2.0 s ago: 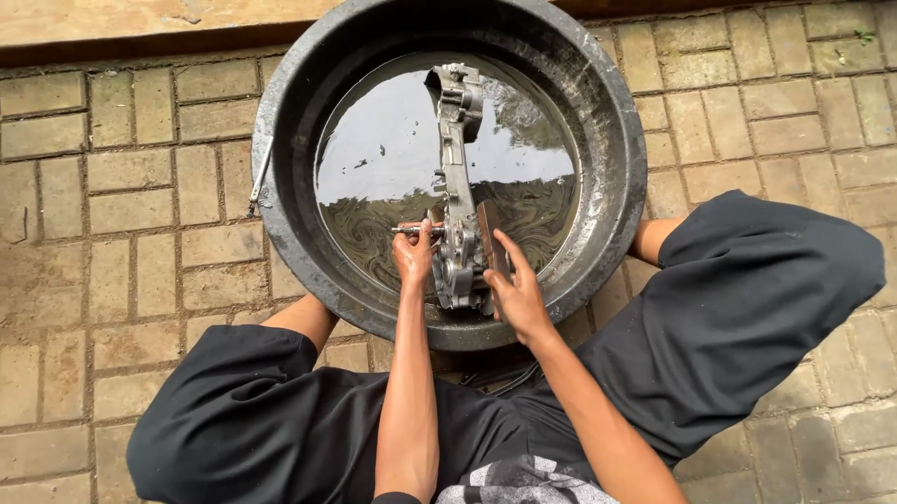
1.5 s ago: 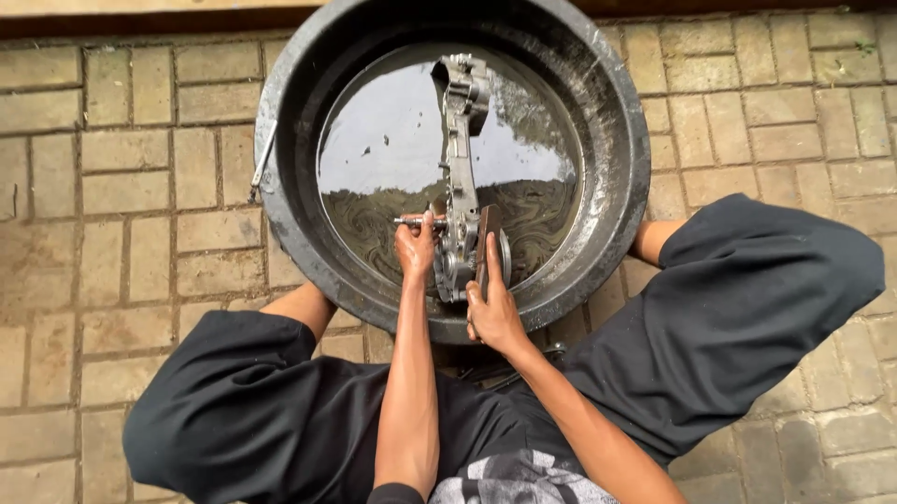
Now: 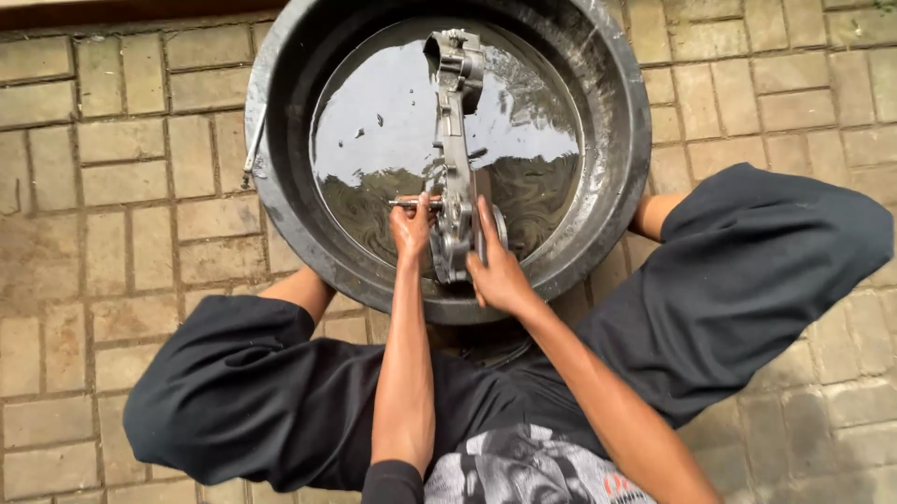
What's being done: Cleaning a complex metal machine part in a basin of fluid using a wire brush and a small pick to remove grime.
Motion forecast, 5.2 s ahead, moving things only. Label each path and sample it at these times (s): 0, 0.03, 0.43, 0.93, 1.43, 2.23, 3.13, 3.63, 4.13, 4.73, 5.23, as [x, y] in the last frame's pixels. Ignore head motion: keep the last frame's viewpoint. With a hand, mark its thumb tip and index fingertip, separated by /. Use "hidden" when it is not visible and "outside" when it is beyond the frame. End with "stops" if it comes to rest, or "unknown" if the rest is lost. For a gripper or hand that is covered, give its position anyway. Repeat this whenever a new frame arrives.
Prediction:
wooden-handled wire brush: [482, 214] [484, 230] [484, 216] [486, 217] [483, 198] [489, 228] [479, 187] [489, 212] [497, 215] [501, 236] [499, 230]
right hand: [477, 265]/[482, 205] [478, 274]/[485, 214] [476, 268]/[475, 200] [479, 277]/[483, 208] [467, 252]/[480, 184] [468, 286]/[483, 208] [475, 246]/[473, 176] [498, 274]/[481, 205] [502, 278]/[492, 209] [514, 303]/[501, 232] [510, 298]/[497, 227]

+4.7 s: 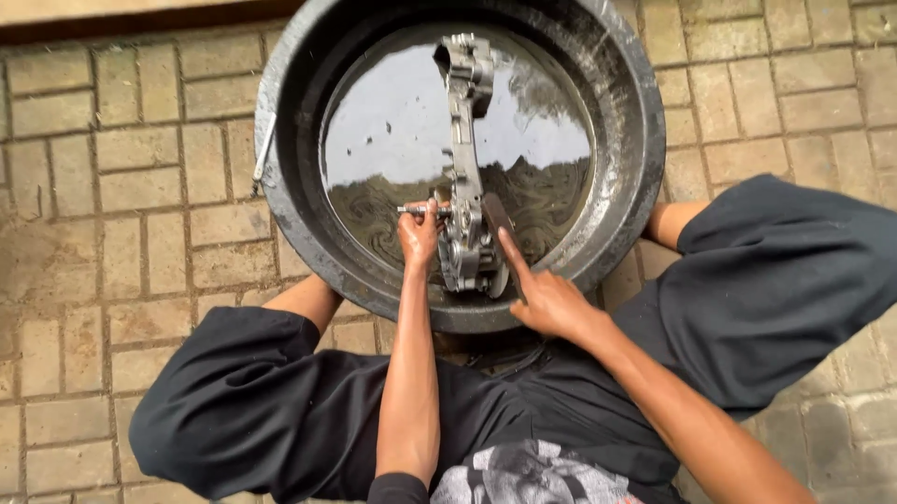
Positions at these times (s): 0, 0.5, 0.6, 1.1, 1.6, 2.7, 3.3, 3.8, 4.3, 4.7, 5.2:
wooden-handled wire brush: [505, 238] [502, 232] [496, 202] [496, 206] [502, 212] [495, 227] [483, 204] [484, 204] [490, 205] [490, 217] [521, 197]
right hand: [518, 308]/[504, 234] [514, 301]/[500, 228] [508, 264]/[495, 193] [510, 274]/[496, 202] [514, 282]/[501, 206] [521, 292]/[490, 221] [501, 266]/[478, 198] [489, 268]/[476, 193] [491, 271]/[483, 196] [514, 277]/[484, 210] [542, 216]/[538, 203]

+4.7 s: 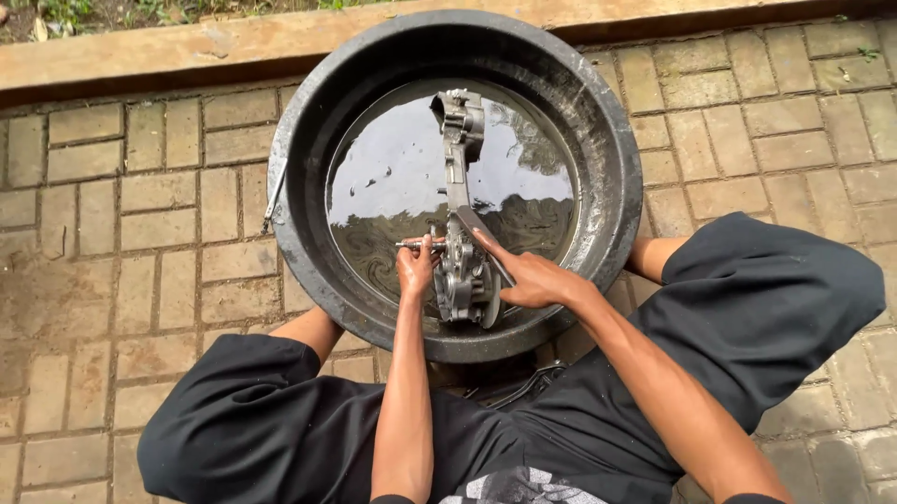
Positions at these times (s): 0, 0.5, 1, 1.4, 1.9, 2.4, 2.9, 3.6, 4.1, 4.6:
wooden-handled wire brush: [484, 239] [514, 222] [503, 212] [500, 245] [493, 247] [510, 230] [507, 228] [464, 223] [475, 225] [496, 220]
right hand: [506, 295]/[478, 233] [533, 239]/[530, 227] [525, 210]/[526, 204] [501, 249]/[514, 222] [493, 250]/[500, 214] [517, 227]/[533, 222] [513, 228]/[527, 231] [472, 214]/[497, 228] [482, 216]/[507, 226] [498, 214]/[521, 226]

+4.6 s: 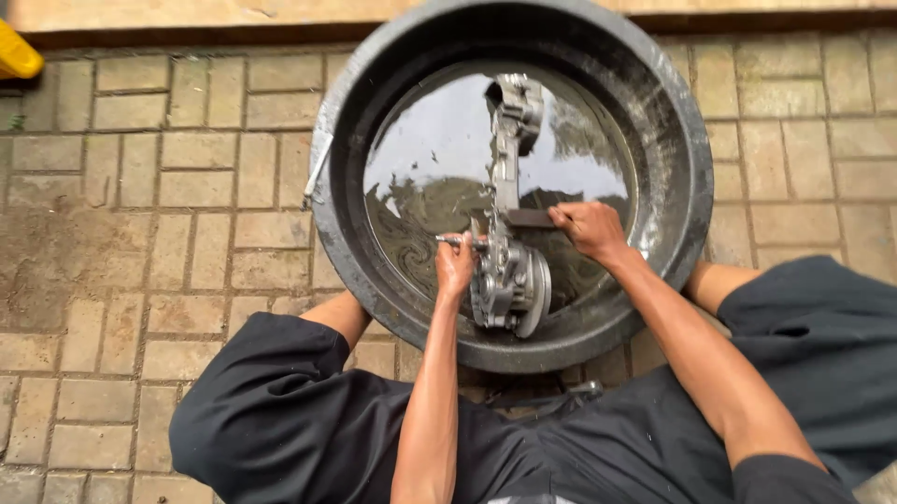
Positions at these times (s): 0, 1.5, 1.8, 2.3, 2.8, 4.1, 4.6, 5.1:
grey metal engine casing: [506, 207] [515, 200] [511, 204] [510, 206] [515, 200] [531, 203] stops
wooden-handled wire brush: [544, 218] [511, 238] [509, 242] [508, 245] [505, 190] [592, 263] [573, 260] [557, 241]
left hand: [472, 232]/[471, 242] [476, 234]/[476, 248] [475, 234]/[476, 244] [475, 236]/[477, 246] [475, 234]/[475, 243] [512, 224]/[490, 213] [510, 223]/[497, 220] [510, 224]/[494, 211]
right hand: [548, 213]/[569, 228] [512, 222]/[537, 211] [508, 227]/[524, 211] [504, 229]/[520, 211] [517, 180]/[551, 174] [605, 295]/[602, 259] [580, 298]/[571, 256] [556, 278]/[551, 233]

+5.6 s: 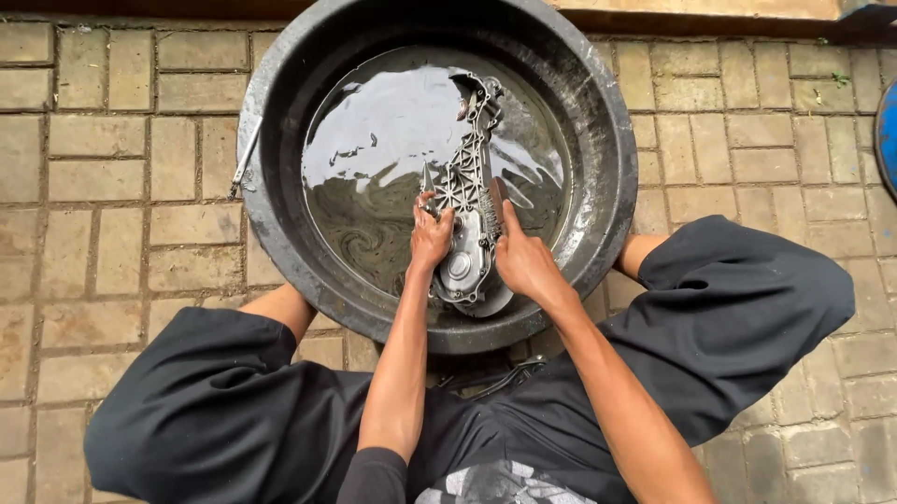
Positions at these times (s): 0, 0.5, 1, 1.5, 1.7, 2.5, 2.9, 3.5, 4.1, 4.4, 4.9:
wooden-handled wire brush: [502, 214] [504, 226] [554, 207] [497, 224] [501, 243] [498, 242] [497, 239] [491, 210] [511, 264] [571, 275] [518, 231]
right hand: [499, 242]/[502, 203] [500, 263]/[509, 220] [559, 238]/[556, 196] [507, 262]/[492, 217] [517, 284]/[497, 239] [512, 294]/[493, 236] [509, 292]/[494, 235] [492, 252]/[481, 204] [516, 316]/[507, 252] [568, 316]/[581, 265] [526, 269]/[515, 229]

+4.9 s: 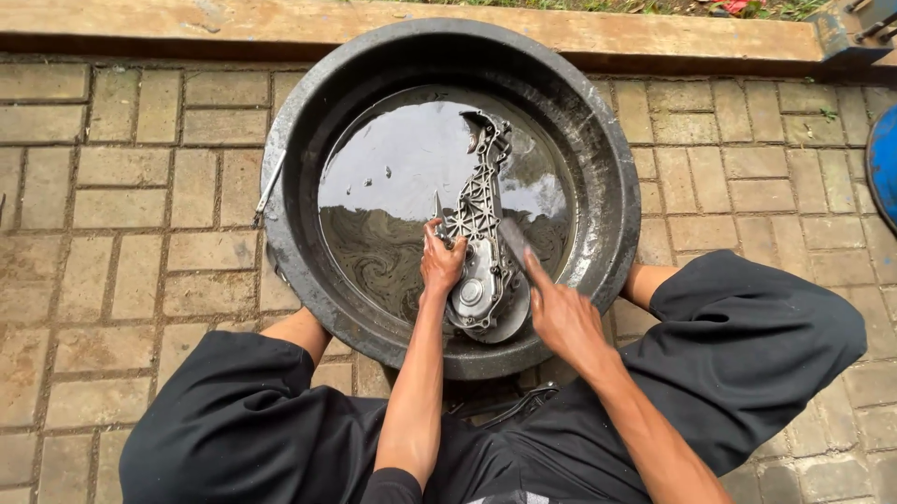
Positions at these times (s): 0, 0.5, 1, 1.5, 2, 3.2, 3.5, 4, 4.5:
wooden-handled wire brush: [526, 255] [540, 263] [533, 267] [528, 249] [558, 260] [522, 284] [527, 257] [525, 267] [541, 299]
right hand: [534, 292]/[522, 253] [566, 305]/[546, 265] [551, 303]/[535, 270] [543, 283]/[530, 249] [568, 303]/[561, 260] [517, 323]/[528, 271] [516, 284]/[536, 246] [528, 303]/[531, 252] [531, 336]/[547, 291]

